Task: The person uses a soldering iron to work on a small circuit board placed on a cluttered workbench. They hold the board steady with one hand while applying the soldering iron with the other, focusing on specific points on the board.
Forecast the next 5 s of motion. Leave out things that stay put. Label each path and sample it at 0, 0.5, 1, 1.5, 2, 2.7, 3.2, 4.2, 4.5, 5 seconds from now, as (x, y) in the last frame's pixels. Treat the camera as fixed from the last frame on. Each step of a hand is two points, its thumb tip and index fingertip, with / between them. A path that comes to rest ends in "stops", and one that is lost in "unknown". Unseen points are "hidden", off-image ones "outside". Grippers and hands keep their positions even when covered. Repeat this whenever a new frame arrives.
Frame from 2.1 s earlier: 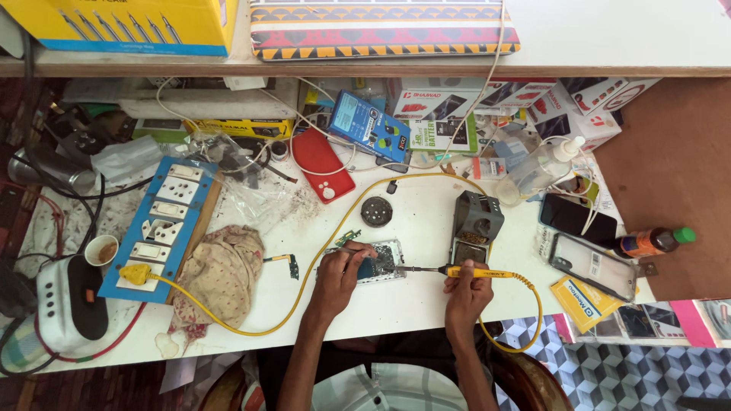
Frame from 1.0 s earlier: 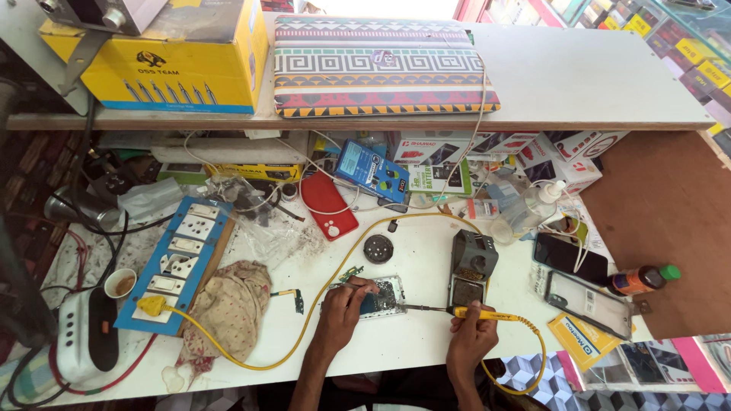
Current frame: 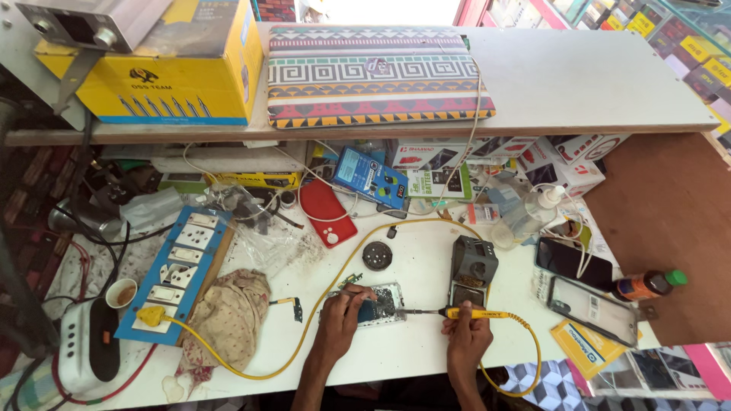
yellow soldering iron: (456, 313) (460, 316) (462, 316) (458, 315) (462, 317) (466, 321) (466, 320) (469, 321) (468, 320) (463, 319)
right hand: (466, 303)/(455, 310) (473, 304)/(463, 309) (476, 305)/(464, 310) (471, 302)/(463, 312) (477, 307)/(467, 312) (481, 310)/(473, 315) (480, 309)/(473, 315) (484, 310)/(476, 318) (482, 309)/(474, 315) (478, 308)/(468, 313)

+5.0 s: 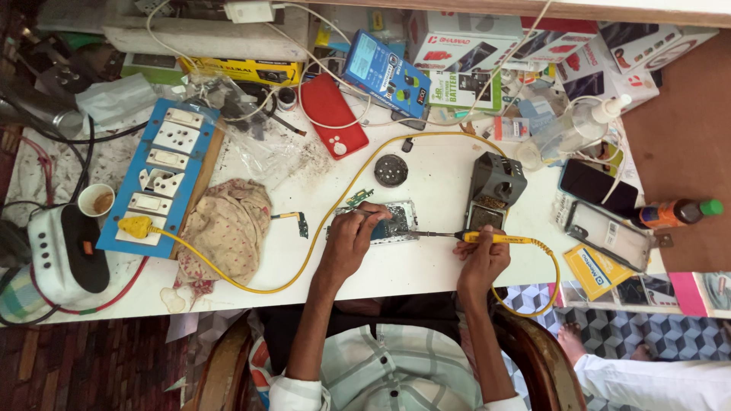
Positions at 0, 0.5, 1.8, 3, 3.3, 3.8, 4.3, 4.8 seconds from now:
right hand: (490, 227)/(476, 231) (497, 232)/(487, 233) (490, 228)/(482, 230) (493, 230)/(481, 234) (494, 237)/(486, 243) (487, 228)/(478, 236) (488, 229)/(481, 236) (492, 232)/(484, 238)

